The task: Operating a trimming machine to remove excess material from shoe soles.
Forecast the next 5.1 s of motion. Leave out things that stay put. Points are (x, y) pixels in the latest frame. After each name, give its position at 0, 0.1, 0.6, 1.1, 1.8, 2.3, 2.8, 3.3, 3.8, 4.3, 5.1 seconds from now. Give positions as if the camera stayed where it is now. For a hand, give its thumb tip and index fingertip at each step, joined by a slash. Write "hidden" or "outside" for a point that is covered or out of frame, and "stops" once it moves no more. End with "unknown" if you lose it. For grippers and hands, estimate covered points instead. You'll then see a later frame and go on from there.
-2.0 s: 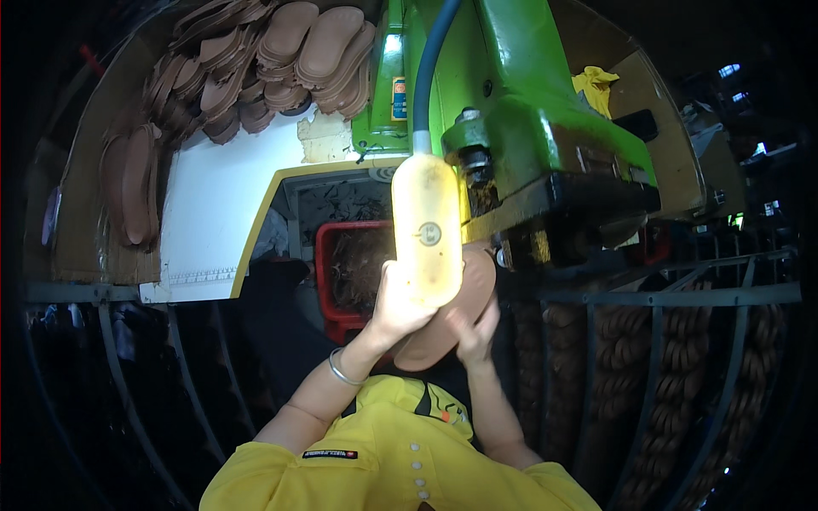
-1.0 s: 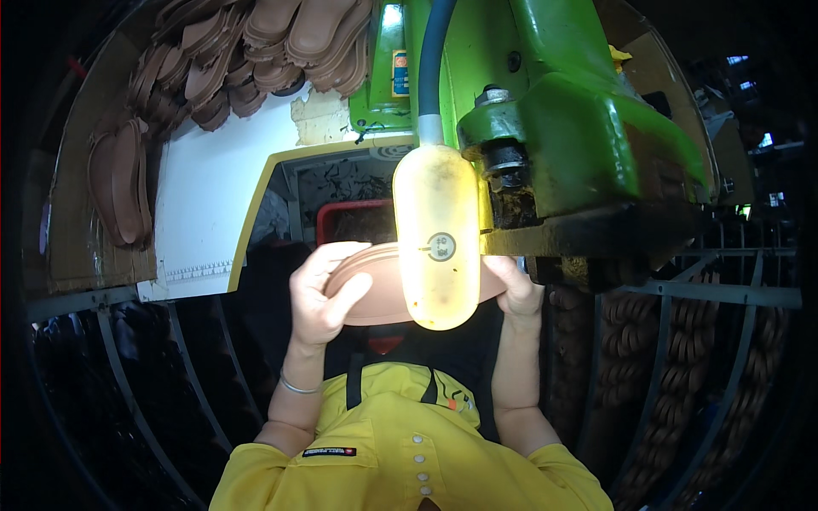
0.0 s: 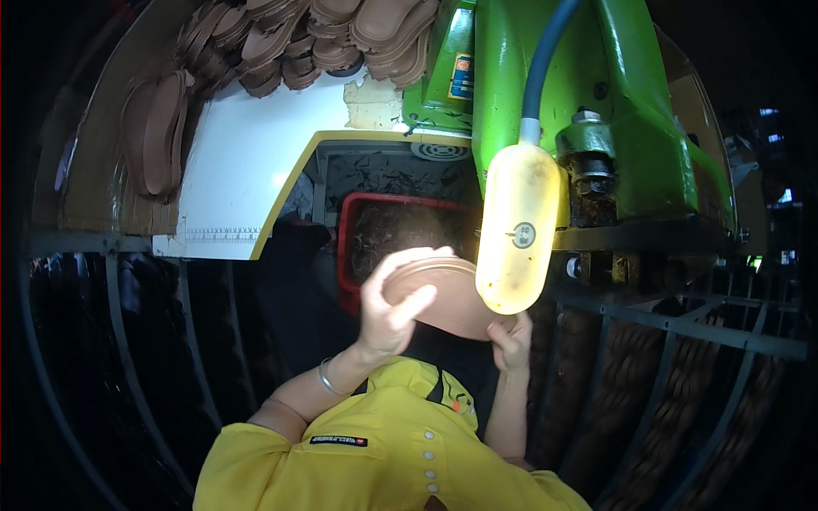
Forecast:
brown shoe sole: (447, 296) (459, 302) (474, 309) (461, 309) (565, 172) (568, 120) stops
brown shoe sole: (387, 13) (387, 13) (387, 13) (387, 13) (387, 13) outside (365, 215) (480, 297) (510, 285) (466, 275) (473, 306)
left hand: (432, 289)/(427, 255) (462, 292)/(460, 259) (488, 274)/(491, 258) (415, 254)/(432, 253) (307, 194)/(291, 165) (405, 46)/(371, 23) (317, 239)/(284, 201) (497, 266)/(495, 252) (480, 275)/(483, 246) (403, 277)/(405, 248) (460, 282)/(464, 262)
right hand: (490, 325)/(497, 305) (471, 342)/(473, 324) (433, 346)/(432, 337) (448, 362)/(452, 343) (570, 226)/(569, 217) (577, 168)/(571, 163) (447, 272)/(442, 244) (443, 338)/(451, 307) (545, 312)/(559, 293) (530, 286)/(547, 250) (456, 354)/(457, 327)

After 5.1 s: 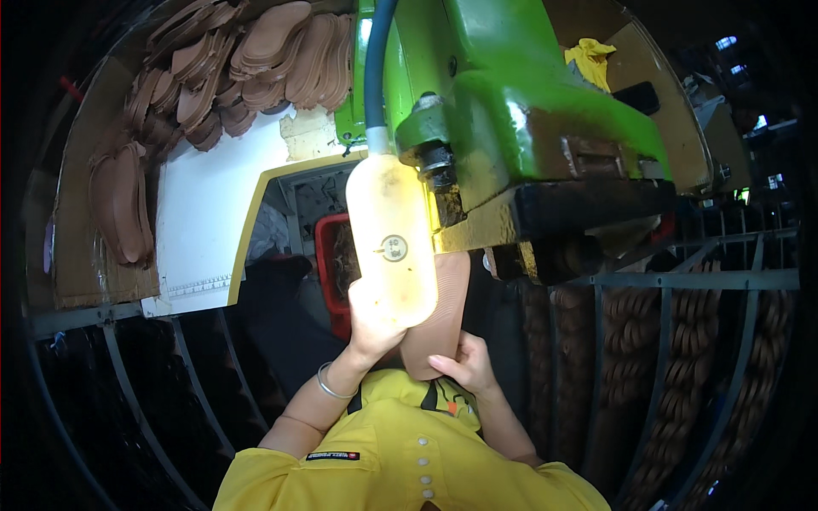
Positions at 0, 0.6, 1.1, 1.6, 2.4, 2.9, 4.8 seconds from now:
brown shoe sole: (435, 310) (449, 279) (368, 294) (429, 299) (415, 302) (588, 146) hidden
brown shoe sole: (322, 59) (322, 59) (322, 59) (322, 59) (322, 59) hidden (406, 271)
left hand: (421, 288)/(420, 268) (401, 284)/(400, 253) (310, 291)/(302, 276) (419, 342)/(403, 344) (386, 266)/(388, 249) (281, 197)/(284, 189) (383, 283)/(380, 259)
right hand: (437, 358)/(435, 332) (547, 241)/(548, 220) (439, 263)/(442, 241) (429, 259)/(448, 231) (437, 287)/(447, 259) (576, 174)/(589, 175) (554, 253)/(533, 227)

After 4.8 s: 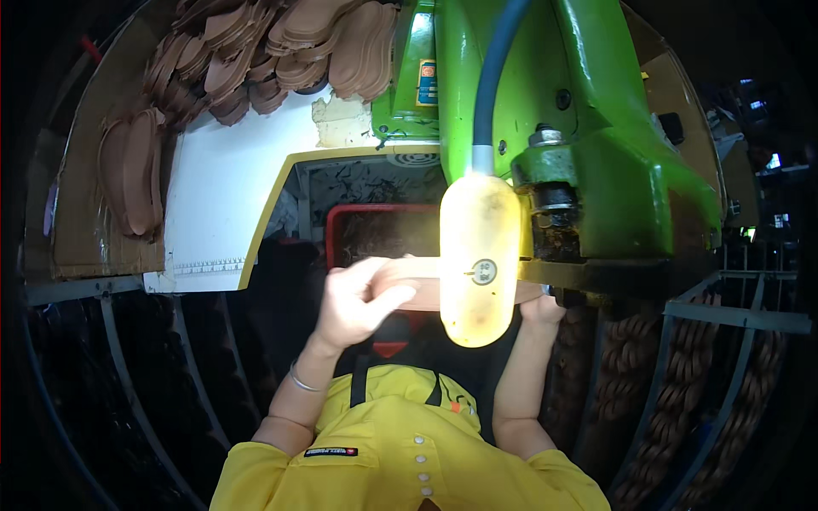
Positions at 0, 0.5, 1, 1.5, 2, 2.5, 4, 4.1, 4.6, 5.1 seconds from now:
brown shoe sole: (447, 284) (456, 284) (401, 305) (454, 319) (494, 307) (416, 296) (504, 325) (493, 326) (476, 315) (588, 117)
left hand: (410, 288)/(408, 263) (416, 283)/(418, 257) (335, 310)/(334, 297) (455, 285)/(456, 266) (439, 299)/(436, 265) (368, 294)/(363, 264) (432, 284)/(433, 287) (416, 300)/(406, 300) (453, 269)/(460, 259) (353, 224)/(352, 233)

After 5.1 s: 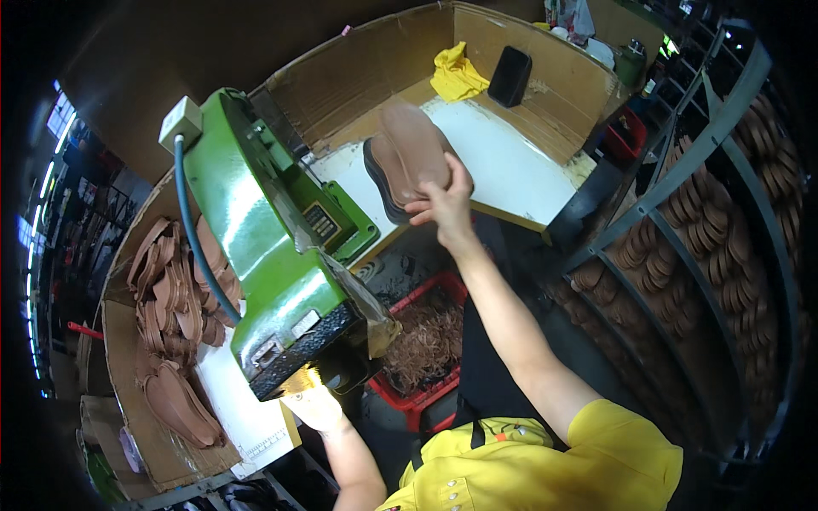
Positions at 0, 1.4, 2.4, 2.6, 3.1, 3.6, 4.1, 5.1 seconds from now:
brown shoe sole: (415, 151) (397, 166) hidden hidden hidden hidden hidden hidden
brown shoe sole: hidden hidden (416, 374) (400, 374) (410, 366) (386, 376) (384, 397) (407, 370)
left hand: (335, 362)/(341, 367) (327, 422)/(315, 412) (409, 370)/(404, 360) (386, 378)/(375, 362) (426, 362)/(424, 339) (379, 382)/(375, 367) (375, 429)/(372, 418) (410, 382)/(393, 353)
right hand: (427, 183)/(447, 160) (412, 336)/(397, 351) (486, 369)/(487, 339) (484, 330)/(488, 300) (523, 320)/(528, 282) (495, 310)/(487, 273) (435, 342)/(422, 318) (502, 305)/(502, 285)

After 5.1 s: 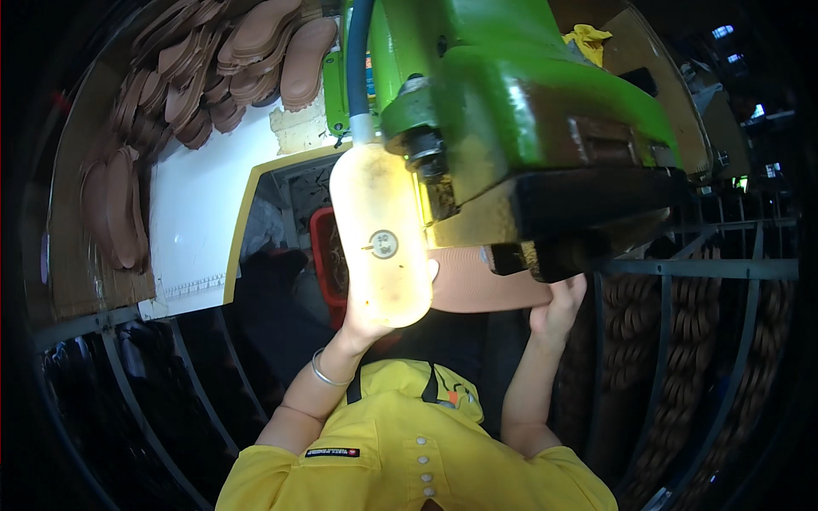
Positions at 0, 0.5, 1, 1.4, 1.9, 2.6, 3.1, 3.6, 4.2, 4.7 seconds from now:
brown shoe sole: (470, 278) (470, 271) (463, 267) (470, 269) (381, 275) (416, 272) (375, 279) (409, 295) (442, 298) (609, 127)
left hand: (422, 289)/(416, 247) (427, 276)/(424, 270) (407, 267)/(404, 252) (415, 264)/(411, 254) (315, 261)/(314, 239) (408, 278)/(381, 252) (365, 265)/(322, 252) (387, 310)/(373, 308) (412, 275)/(400, 250) (303, 236)/(299, 211)
right hand: (550, 264)/(554, 246) (569, 247)/(576, 233) (551, 253)/(563, 228) (564, 254)/(567, 224) (484, 254)/(485, 231) (496, 247)/(508, 218) (455, 256)/(462, 234) (420, 246)/(425, 232) (446, 264)/(456, 263) (622, 172)/(638, 167)

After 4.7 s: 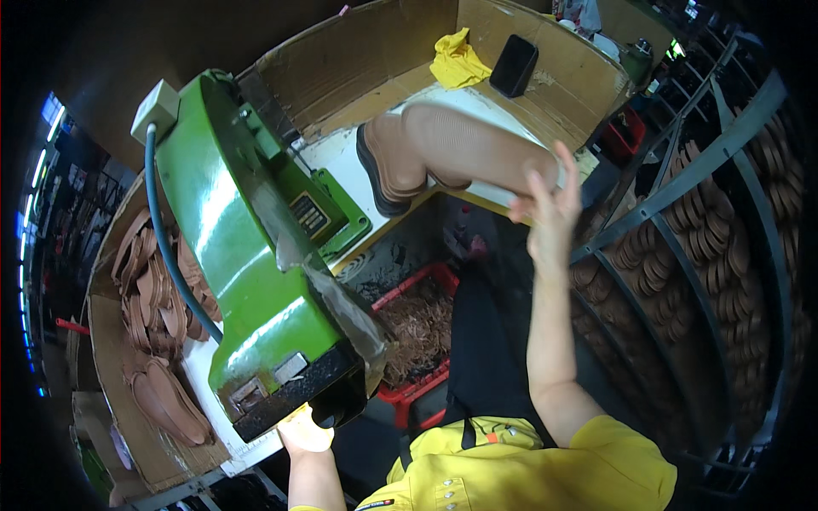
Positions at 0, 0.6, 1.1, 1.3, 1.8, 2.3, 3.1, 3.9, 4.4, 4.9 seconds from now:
brown shoe sole: (479, 149) (440, 141) (435, 146) (435, 146) hidden hidden hidden hidden hidden hidden
brown shoe sole: (245, 236) (245, 236) (245, 236) (238, 242) (257, 274) (358, 412) (444, 366) (435, 350) (390, 375) (382, 403)
left hand: (308, 378)/(297, 360) (309, 349)/(294, 338) (295, 309)/(278, 305) (265, 260)/(248, 258) (283, 300)/(256, 297) (349, 437)/(307, 404) (406, 366)/(400, 355) (400, 379)/(388, 362) (356, 398)/(347, 378) (383, 432)/(379, 418)
right hand: (530, 171)/(547, 149) (438, 184)/(446, 148) (406, 157)/(409, 138) (396, 159)/(404, 142) (422, 291)/(420, 280) (428, 349)/(402, 351) (493, 367)/(495, 329) (509, 299)/(509, 264) (485, 309)/(473, 282) (415, 345)/(407, 339)

